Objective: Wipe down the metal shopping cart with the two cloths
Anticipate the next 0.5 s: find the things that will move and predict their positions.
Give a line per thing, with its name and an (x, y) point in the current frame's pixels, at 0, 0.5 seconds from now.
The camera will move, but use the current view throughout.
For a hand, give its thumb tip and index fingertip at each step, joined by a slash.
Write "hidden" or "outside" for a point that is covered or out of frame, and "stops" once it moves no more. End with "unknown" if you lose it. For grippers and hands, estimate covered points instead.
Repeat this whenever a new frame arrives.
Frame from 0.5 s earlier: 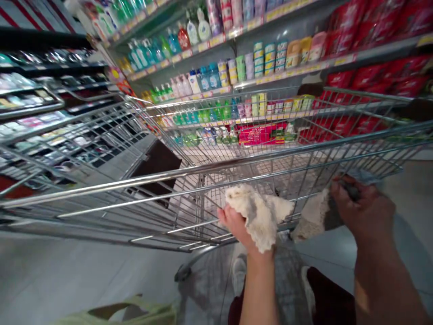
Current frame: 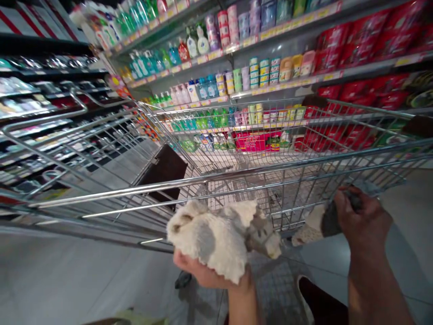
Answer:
cream polka-dot cloth: (218, 237) (245, 231)
grey speckled cloth: (325, 217) (335, 225)
left hand: (224, 230)/(225, 227) (236, 223)/(234, 221)
right hand: (336, 194)/(339, 191) (317, 196)/(303, 183)

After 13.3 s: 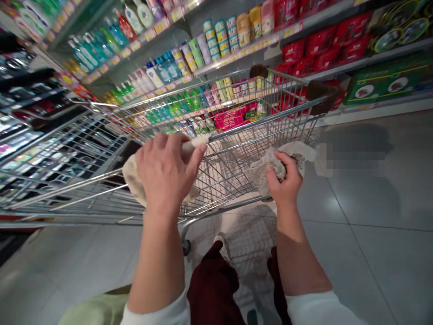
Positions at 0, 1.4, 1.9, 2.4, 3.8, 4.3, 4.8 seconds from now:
cream polka-dot cloth: (137, 178) (208, 197) (212, 206) (216, 205) (174, 225) (194, 222) (211, 219)
grey speckled cloth: (277, 164) (246, 192) stops
metal shopping cart: (196, 149) (188, 155) (186, 154) (184, 154) stops
left hand: (203, 144)/(186, 141) (204, 204)/(205, 198) (199, 207)/(201, 201) (204, 214)/(207, 209) (150, 222)/(148, 218) unknown
right hand: (270, 167)/(275, 155) (241, 178)/(243, 168) stops

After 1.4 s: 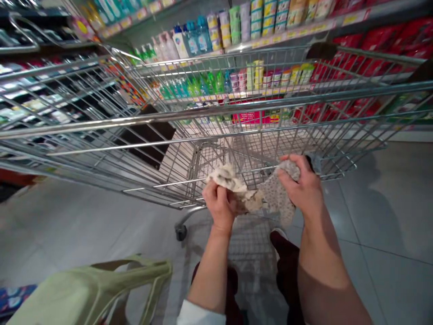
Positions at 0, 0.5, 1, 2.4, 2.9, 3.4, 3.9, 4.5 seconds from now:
cream polka-dot cloth: (233, 185) (233, 196) (233, 196) (185, 208) (206, 209) (223, 210) (222, 206) (233, 205)
metal shopping cart: (220, 131) (215, 131) (213, 130) (208, 129) (208, 128) (211, 126) stops
left hand: (227, 191)/(230, 185) (217, 194)/(220, 188) (218, 203)/(222, 199) (160, 200)/(158, 195) unknown

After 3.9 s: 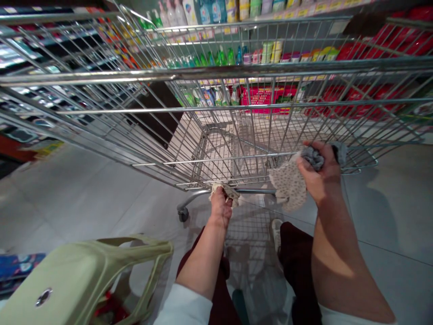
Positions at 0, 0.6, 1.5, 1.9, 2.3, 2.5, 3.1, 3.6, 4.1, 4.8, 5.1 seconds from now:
cream polka-dot cloth: (228, 192) (240, 192) (243, 191) (251, 195) (251, 192) (251, 188) (255, 183) (255, 184) (256, 185) (266, 185) (264, 189)
grey speckled cloth: (293, 178) (293, 178) (291, 178) (292, 178) (291, 178) (291, 178) (291, 178) (308, 182) (299, 190) (295, 192) (293, 192)
metal shopping cart: (227, 107) (227, 106) (226, 105) (230, 105) (232, 104) (231, 105) (234, 103) (240, 102) (240, 103) (245, 107) (244, 108)
left hand: (221, 186)/(222, 187) (228, 183)/(226, 185) (241, 186)/(240, 185) (242, 185)/(241, 185) (251, 184)/(247, 183) (253, 184)/(248, 183) (263, 183)/(259, 181) unknown
right hand: (296, 158)/(303, 145) (297, 159)/(302, 145) (295, 160)/(303, 145) (296, 159)/(302, 145) (296, 159)/(301, 144) (296, 159)/(302, 144) (296, 160)/(302, 143) (315, 165)/(311, 158) (296, 171)/(296, 165) (292, 174)/(293, 164) (287, 176)/(286, 166)

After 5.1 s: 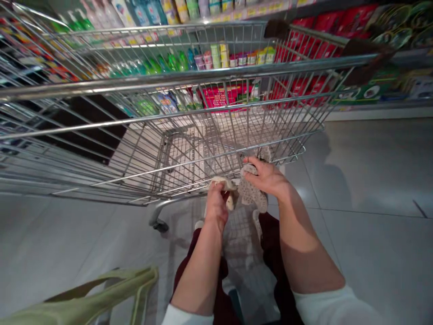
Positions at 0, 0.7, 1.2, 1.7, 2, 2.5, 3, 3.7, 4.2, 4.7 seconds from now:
cream polka-dot cloth: (227, 190) (215, 189) (236, 187) (232, 183) (236, 183) (232, 183) (243, 178) (242, 179) (244, 184) (244, 185)
grey speckled cloth: (253, 186) (254, 198) (272, 182) (263, 184) (265, 188) (267, 189) (275, 189) (267, 202) (275, 195) (285, 192)
metal shopping cart: (189, 114) (190, 117) (190, 113) (192, 114) (195, 113) stops
left hand: (225, 183)/(222, 182) (223, 182)/(218, 182) (236, 183)/(232, 183) (237, 180)/(232, 179) (244, 178)/(237, 179) (252, 178)/(245, 178) (243, 175)/(239, 175) (244, 179)/(239, 178) (241, 179)/(237, 181) (240, 180)/(237, 181)
right hand: (244, 172)/(244, 162) (245, 189)/(238, 172) (266, 168)/(264, 163) (257, 172)/(256, 158) (259, 175)/(254, 160) (259, 177)/(254, 162) (267, 179)/(263, 172) (254, 186)/(251, 182) (268, 180)/(266, 177) (283, 173)/(282, 173)

